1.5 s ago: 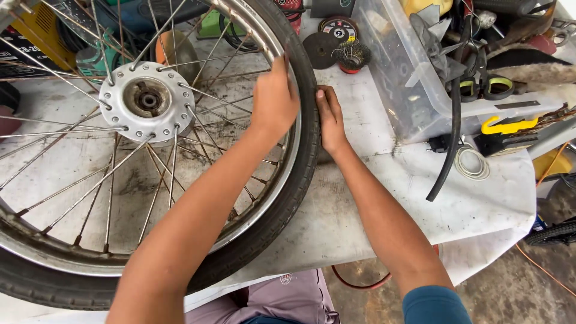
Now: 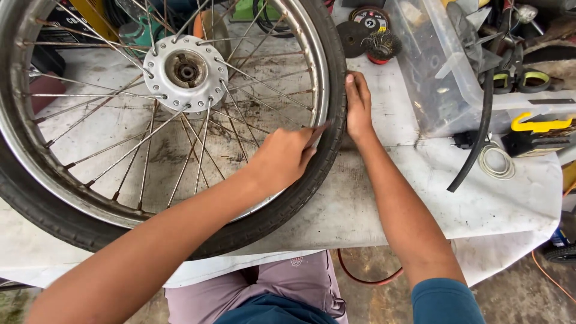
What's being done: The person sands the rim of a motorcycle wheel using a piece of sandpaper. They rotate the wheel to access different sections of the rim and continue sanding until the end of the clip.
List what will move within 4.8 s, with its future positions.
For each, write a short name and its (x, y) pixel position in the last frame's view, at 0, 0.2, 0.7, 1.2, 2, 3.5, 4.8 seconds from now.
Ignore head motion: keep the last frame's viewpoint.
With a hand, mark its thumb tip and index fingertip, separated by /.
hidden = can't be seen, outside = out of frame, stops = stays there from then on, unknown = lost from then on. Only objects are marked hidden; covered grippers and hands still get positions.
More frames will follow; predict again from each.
small reddish-brown piece of sandpaper: (319, 133) (332, 88) (316, 138) (296, 174) (277, 191) (324, 103) (350, 64)
left hand: (315, 152)/(312, 141) (329, 108)/(324, 101) (310, 154)/(299, 159) (276, 194)/(272, 191) (248, 195)/(239, 203) (322, 119)/(312, 129) (319, 80)/(350, 42)

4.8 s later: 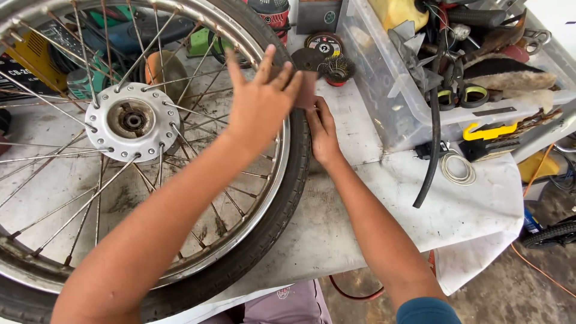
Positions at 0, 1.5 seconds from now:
small reddish-brown piece of sandpaper: (305, 90) (286, 140)
left hand: (277, 108)/(302, 70) (278, 158)/(277, 165)

